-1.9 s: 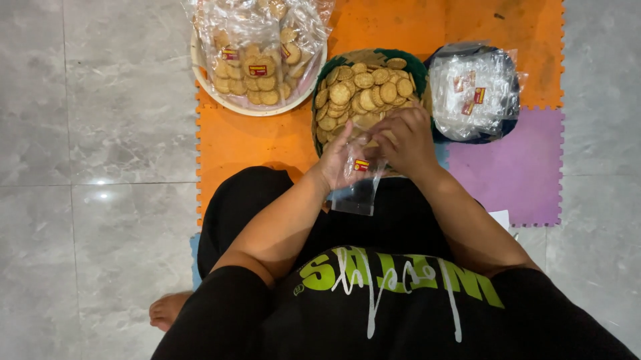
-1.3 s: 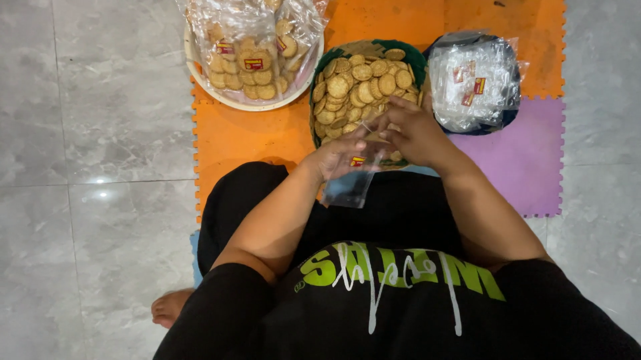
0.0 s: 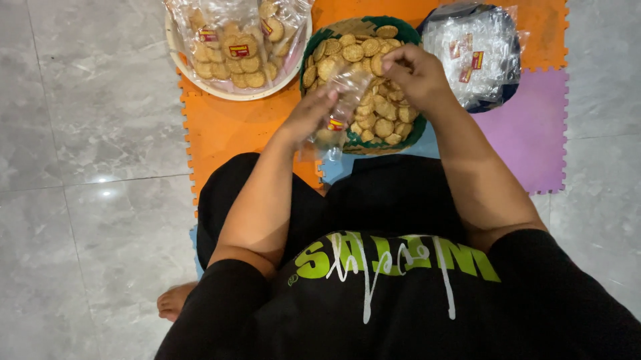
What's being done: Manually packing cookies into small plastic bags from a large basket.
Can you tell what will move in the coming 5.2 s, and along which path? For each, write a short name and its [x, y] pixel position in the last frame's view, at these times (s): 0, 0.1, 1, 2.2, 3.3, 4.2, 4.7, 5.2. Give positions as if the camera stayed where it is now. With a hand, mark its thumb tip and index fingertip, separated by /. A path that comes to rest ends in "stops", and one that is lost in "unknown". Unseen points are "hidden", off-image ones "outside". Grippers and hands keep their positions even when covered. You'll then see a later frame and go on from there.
clear plastic bag with red label: [340, 112] [334, 107] [332, 104] [348, 117] [348, 139] [344, 119] [316, 81] [338, 96]
round golden cookie: hidden hidden hidden [370, 80] [352, 105] [342, 101] [303, 68] [326, 85]
left hand: [334, 92]/[344, 86] [324, 86]/[341, 86] [308, 80]/[333, 82] [333, 92]/[362, 102] [351, 107]/[357, 98] [345, 121]/[350, 95] [310, 78]/[309, 66] [334, 96]/[330, 83]
right hand: [386, 68]/[384, 63] [392, 73]/[392, 72] [344, 121]/[351, 120] [383, 81]/[380, 65] [360, 114]/[365, 88] [370, 99]/[359, 95] [352, 118]/[350, 110] [332, 125]/[326, 110]

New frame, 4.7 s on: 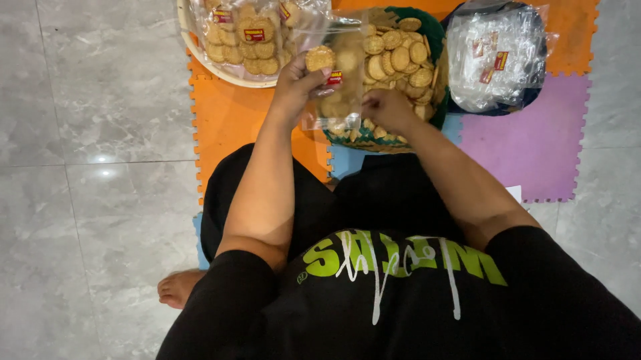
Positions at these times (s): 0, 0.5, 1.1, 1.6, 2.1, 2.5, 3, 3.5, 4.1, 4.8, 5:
clear plastic bag with red label: [332, 75] [354, 93] [356, 104] [362, 113] [360, 117] [357, 117] [355, 120] [359, 107] [349, 128] stops
round golden cookie: [319, 60] [342, 80] [349, 89] [354, 100] [353, 104] [353, 102] [358, 102] [355, 89] [352, 105] [342, 121] [341, 122]
round golden cookie: hidden hidden hidden [403, 65] [399, 72] [390, 91] [384, 100] [377, 92] [368, 119] [357, 131] [356, 132]
left hand: [326, 72]/[326, 59] [350, 92]/[346, 79] [357, 103]/[356, 87] [353, 115]/[359, 98] [355, 120]/[360, 95] [356, 116]/[357, 101] [354, 128]/[363, 91] [359, 112]/[361, 83] [362, 109]/[367, 93] [357, 95]/[364, 96] [355, 94]/[364, 96]
right hand: [364, 115]/[363, 108] [341, 121]/[336, 105] [400, 79]/[402, 62] [411, 72]/[420, 56] [409, 75]/[412, 59] [395, 93]/[397, 81] [390, 96]/[382, 81] [386, 97]/[385, 74] [386, 113]/[382, 105] [376, 127]/[382, 126] [375, 131]/[382, 129]

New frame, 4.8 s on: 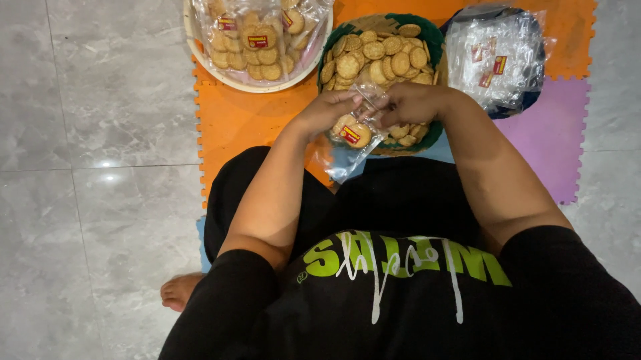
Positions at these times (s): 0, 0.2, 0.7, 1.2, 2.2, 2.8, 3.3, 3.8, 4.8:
clear plastic bag with red label: [351, 134] [350, 133] [350, 133] [350, 100] [344, 76] [346, 86] [332, 102] [335, 114] [334, 121]
round golden cookie: [344, 126] [343, 127] [340, 131] [336, 109] [332, 85] [332, 95] [318, 109] [322, 121] [320, 121]
round golden cookie: [359, 135] [358, 136] [356, 140] [354, 113] [350, 84] [351, 97] [335, 110] [341, 123] [337, 126]
round golden cookie: hidden hidden hidden hidden hidden hidden [395, 50] [382, 57] [362, 87]
left hand: [358, 100]/[365, 101] [357, 100]/[365, 101] [357, 100]/[364, 98] [346, 107]/[348, 94] [339, 73]/[341, 59] [344, 90]/[345, 72] [332, 100]/[331, 85] [343, 117]/[339, 100] [339, 120]/[342, 100]
right hand: [377, 131]/[383, 131] [376, 135]/[383, 133] [379, 129]/[378, 129] [383, 68]/[379, 65] [353, 131]/[355, 122] [367, 109]/[372, 103] [403, 49]/[409, 45] [390, 58]/[399, 44] [369, 80]/[372, 71]

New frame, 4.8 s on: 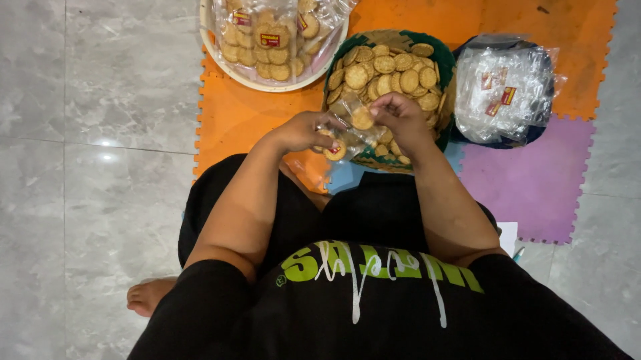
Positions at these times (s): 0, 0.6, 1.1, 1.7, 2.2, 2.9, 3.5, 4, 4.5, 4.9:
clear plastic bag with red label: [333, 145] [330, 143] [330, 143] [330, 144] [320, 112] [334, 109] [331, 118] [334, 132] stops
round golden cookie: [319, 144] hidden hidden [319, 152] [309, 130] [317, 128] [313, 131] hidden hidden hidden
round golden cookie: [335, 150] [338, 148] [336, 147] [334, 156] [326, 128] [335, 128] [330, 133] [331, 145] stops
round golden cookie: [363, 118] [352, 128] [347, 128] [337, 132] [314, 102] [328, 103] [326, 108] [334, 122] stops
left hand: [337, 146]/[342, 127] [343, 151]/[343, 123] [338, 151]/[346, 122] [341, 155]/[346, 132] [319, 132]/[317, 96] [332, 129]/[331, 104] [324, 135]/[328, 107] [328, 148]/[338, 119] [328, 149]/[338, 122] [328, 150]/[338, 127]
right hand: [369, 113]/[373, 105] [360, 135]/[358, 113] [360, 133]/[360, 119] [356, 138]/[350, 122] [350, 138]/[346, 130] [343, 157]/[341, 141] [379, 114]/[373, 102] [389, 91]/[399, 74] [389, 90]/[393, 85] [379, 98]/[390, 78]

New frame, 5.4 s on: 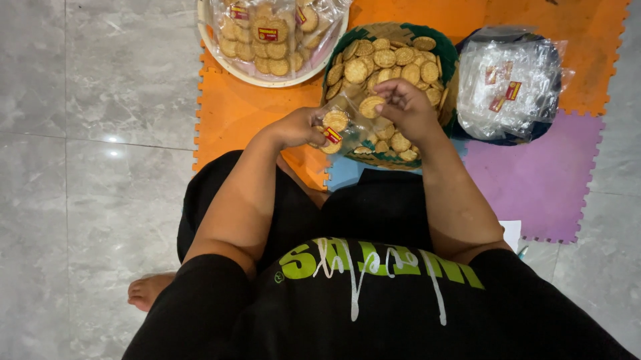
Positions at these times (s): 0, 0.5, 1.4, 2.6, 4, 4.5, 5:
clear plastic bag with red label: [335, 131] [336, 131] [335, 136] [330, 145] [320, 69] [326, 72] [325, 75]
round golden cookie: hidden hidden hidden [306, 155] [284, 83] stops
round golden cookie: [330, 142] [333, 143] [332, 148] [318, 162] [297, 97] stops
round golden cookie: [335, 120] [337, 122] [338, 123] [321, 143] [303, 65] [309, 66] [308, 69]
round golden cookie: [372, 107] [362, 119] [348, 136] [333, 152] [313, 81] [319, 83] [317, 87]
left hand: [327, 145]/[337, 123] [331, 145]/[340, 117] [335, 149]/[339, 123] [340, 147]/[341, 140] [292, 77]/[304, 72] [298, 79]/[299, 75] [303, 82]/[297, 75]
right hand: [373, 109]/[375, 85] [365, 125]/[360, 106] [359, 137]/[360, 123] [351, 141]/[347, 136] [405, 86]/[404, 85] [382, 93]/[394, 72] [422, 69]/[423, 64]

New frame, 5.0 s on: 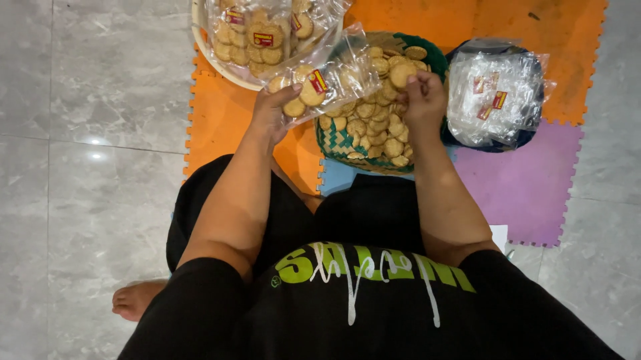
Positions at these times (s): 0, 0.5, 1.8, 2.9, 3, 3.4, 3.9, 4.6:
clear plastic bag with red label: [320, 82] [328, 89] [331, 98] [333, 105] [333, 105] [330, 104] [333, 107] [339, 109]
round golden cookie: [279, 88] [285, 90] [292, 95] [294, 95] [294, 96] [292, 94] [298, 98] [303, 103]
round golden cookie: [292, 106] [296, 109] [300, 116] [302, 118] [300, 118] [299, 117] [304, 121] [310, 125]
round golden cookie: [303, 76] [311, 81] [318, 90] [321, 94] [321, 94] [318, 93] [324, 97] [328, 100]
round golden cookie: [312, 93] [318, 99] [321, 107] [323, 112] [322, 113] [321, 111] [325, 115] [332, 118]
round golden cookie: [403, 75] [407, 75] [397, 82] [367, 106] [365, 109] [360, 105] [353, 101] [350, 99]
left hand: [298, 88]/[293, 82] [302, 95]/[299, 82] [308, 101]/[306, 88] [317, 112]/[308, 95] [317, 113]/[309, 94] [313, 108]/[308, 91] [321, 112]/[315, 91] [325, 115]/[318, 98]
right hand: [414, 78]/[415, 74] [417, 77]/[420, 66] [406, 85]/[413, 74] [376, 103]/[380, 92] [374, 110]/[375, 97] [371, 110]/[376, 99] [363, 121]/[361, 99] [360, 112]/[368, 92]

